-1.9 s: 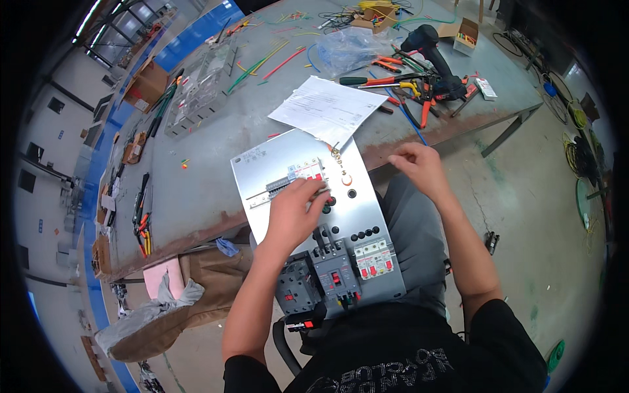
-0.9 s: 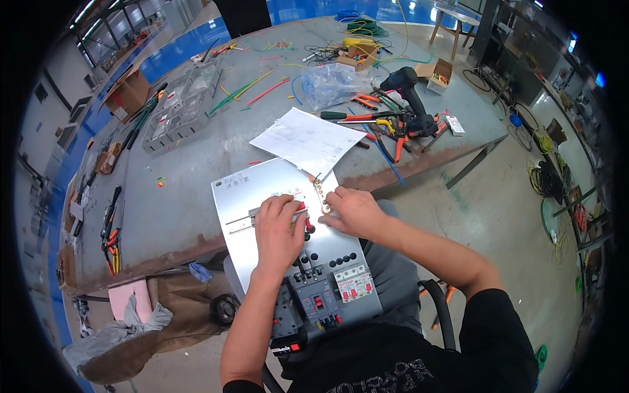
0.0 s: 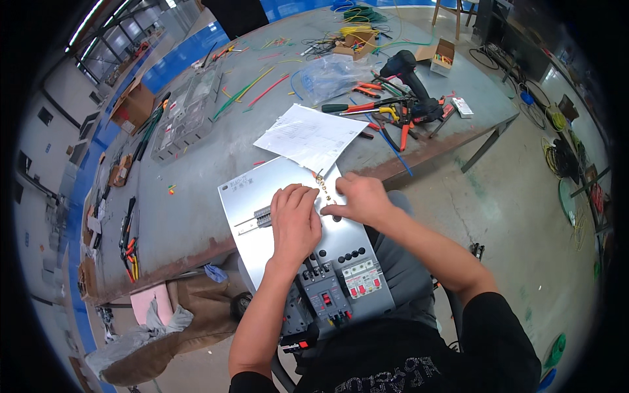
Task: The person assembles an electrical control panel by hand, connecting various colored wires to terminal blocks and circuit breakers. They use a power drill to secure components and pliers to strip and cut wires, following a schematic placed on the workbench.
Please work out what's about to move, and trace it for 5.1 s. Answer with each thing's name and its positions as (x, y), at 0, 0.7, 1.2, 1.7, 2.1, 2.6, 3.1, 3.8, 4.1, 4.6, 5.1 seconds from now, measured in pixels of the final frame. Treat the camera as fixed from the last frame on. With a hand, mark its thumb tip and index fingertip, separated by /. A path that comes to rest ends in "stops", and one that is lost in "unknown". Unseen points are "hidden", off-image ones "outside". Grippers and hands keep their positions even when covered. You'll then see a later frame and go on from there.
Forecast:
blue wire with looped end: (392, 143) (385, 140) (388, 169) (395, 207) (403, 202) (396, 193) (357, 178) (303, 187) (280, 205) (279, 226) (280, 250)
left hand: (311, 209)/(314, 193) (333, 204)/(328, 205) (337, 206)/(326, 202) (340, 206)/(326, 201) (342, 203)/(330, 199) (337, 195)/(326, 196) (210, 211)/(207, 212) (296, 170)/(287, 146) (277, 169)/(273, 163) (284, 196)/(296, 193) (306, 239)/(315, 217)
right hand: (330, 208)/(348, 192) (400, 171)/(412, 174) (402, 212)/(409, 222) (413, 280)/(415, 282) (403, 285)/(403, 285) (397, 284)/(398, 283) (375, 279)/(378, 277) (323, 296)/(337, 287) (319, 310)/(332, 300) (328, 257)/(317, 250) (368, 195)/(307, 206)

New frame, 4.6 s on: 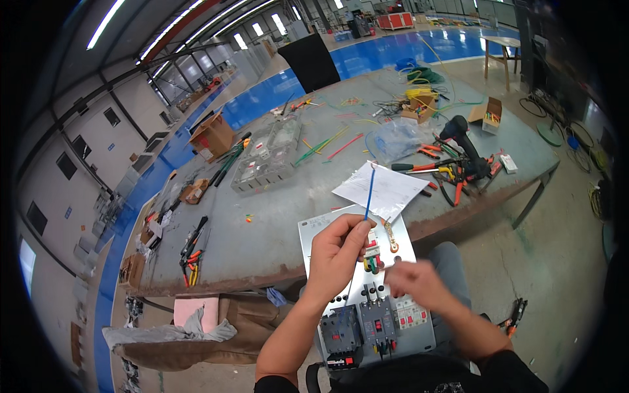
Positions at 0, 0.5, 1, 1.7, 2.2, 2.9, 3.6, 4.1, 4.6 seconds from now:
blue wire with looped end: (360, 246) (359, 261) (347, 254) (346, 245) (350, 251) (357, 241) (348, 253) (355, 260) (374, 273)
left hand: (365, 226)/(373, 226) (376, 261)/(385, 244) (370, 271)/(393, 260) (381, 280)/(393, 270) (387, 283)/(399, 269) (400, 261)/(409, 255) (398, 274)/(402, 267) (401, 278)/(407, 267) (410, 276)/(415, 265)
right hand: (388, 282)/(379, 277) (423, 228)/(381, 234) (430, 253)/(402, 282) (417, 266)/(415, 298) (428, 264)/(415, 293) (446, 243)/(429, 273) (436, 251)/(418, 272) (441, 254)/(431, 270) (448, 262)/(439, 274)

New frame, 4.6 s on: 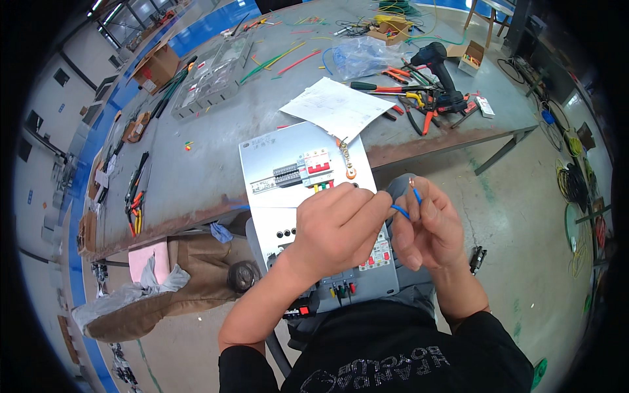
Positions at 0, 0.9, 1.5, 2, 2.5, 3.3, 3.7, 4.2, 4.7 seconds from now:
blue wire with looped end: (329, 205) (362, 186) (350, 179) (353, 183) (355, 184) (359, 184) (356, 184) (347, 187) (338, 189)
left hand: (377, 212)/(385, 198) (392, 173)/(389, 167) (376, 173)/(381, 164) (353, 184)/(354, 178) (347, 183)/(347, 174) (348, 181)/(353, 168) (349, 182)/(348, 173) (349, 190)/(341, 197) (344, 189)/(337, 200)
right hand: (431, 199)/(416, 212) (436, 149)/(429, 161) (401, 161)/(396, 171) (366, 171)/(365, 177) (357, 180)/(356, 187) (368, 174)/(361, 183) (364, 174)/(363, 182) (362, 197)/(355, 189) (347, 200)/(340, 198)

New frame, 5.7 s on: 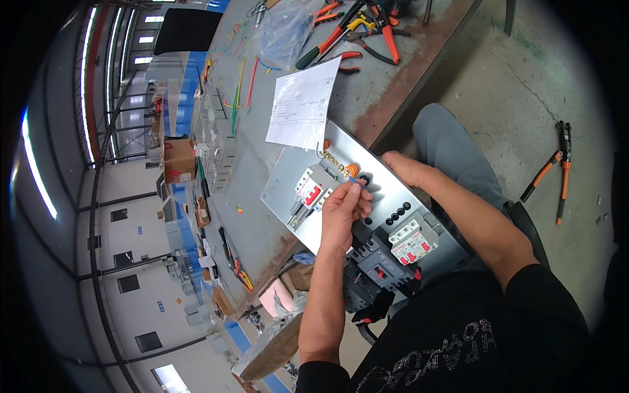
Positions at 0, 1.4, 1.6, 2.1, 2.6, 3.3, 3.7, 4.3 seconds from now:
blue wire with looped end: (358, 182) (358, 186) (359, 186) (361, 188) (363, 186) (308, 203) (343, 196) (370, 174)
left hand: (355, 184)/(364, 183) (353, 185)/(366, 188) (351, 185)/(363, 188) (352, 186)/(365, 189) (359, 186)/(370, 190) (230, 231)/(251, 235) (259, 181)/(272, 192) (320, 146)/(308, 141)
right hand: (381, 176)/(378, 179) (378, 173)/(373, 178) (380, 173)/(375, 176) (382, 181)/(378, 178) (383, 185)/(382, 182) (387, 172)/(378, 167) (381, 180)/(377, 182) (396, 187)/(401, 188)

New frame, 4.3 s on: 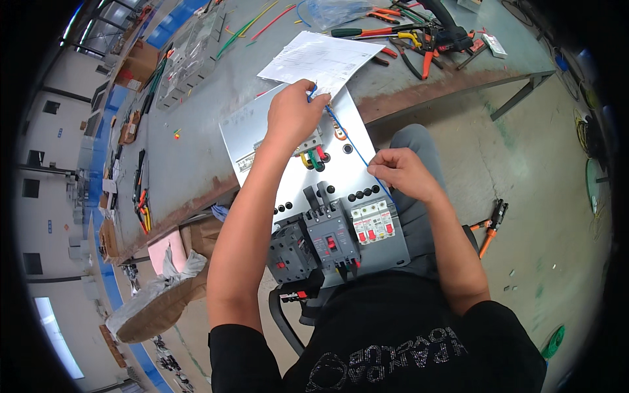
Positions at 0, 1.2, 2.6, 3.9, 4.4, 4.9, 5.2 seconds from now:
blue wire with looped end: (354, 147) (361, 164) (365, 155) (357, 221) (371, 205) (383, 204) (386, 197)
left hand: (326, 98)/(311, 91) (332, 126)/(325, 111) (335, 139)/(341, 129) (317, 170)/(319, 195) (298, 190)/(316, 207) (296, 202)/(330, 229) (313, 212)/(332, 248)
right hand: (371, 169)/(373, 174) (382, 190)/(383, 192) (356, 162)/(352, 153) (351, 227)/(334, 218) (347, 218)/(342, 203) (350, 229)/(353, 217) (357, 236)/(366, 220)

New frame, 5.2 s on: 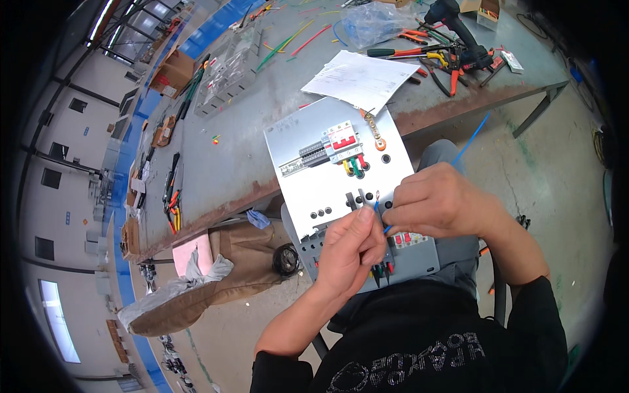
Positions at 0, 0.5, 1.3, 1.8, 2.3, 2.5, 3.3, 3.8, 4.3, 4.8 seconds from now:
blue wire with looped end: (425, 195) (416, 195) (417, 195) (396, 209) (375, 147) (394, 127) (384, 130) (392, 156) (384, 163) (386, 161)
left hand: (361, 206)/(376, 241) (346, 214)/(369, 241) (344, 226)/(369, 246) (352, 237)/(381, 236) (345, 193)/(358, 158) (330, 169)/(344, 145) (353, 133)/(367, 128) (385, 141)/(386, 145) (384, 150)/(385, 167) (382, 152)/(389, 164)
right hand: (398, 230)/(408, 215) (393, 230)/(401, 213) (398, 227)/(386, 210) (382, 216)/(374, 201) (384, 154)/(372, 141) (396, 128)/(381, 119) (386, 128)/(373, 119) (389, 151)/(382, 147) (403, 147)/(399, 143) (399, 155)/(397, 157)

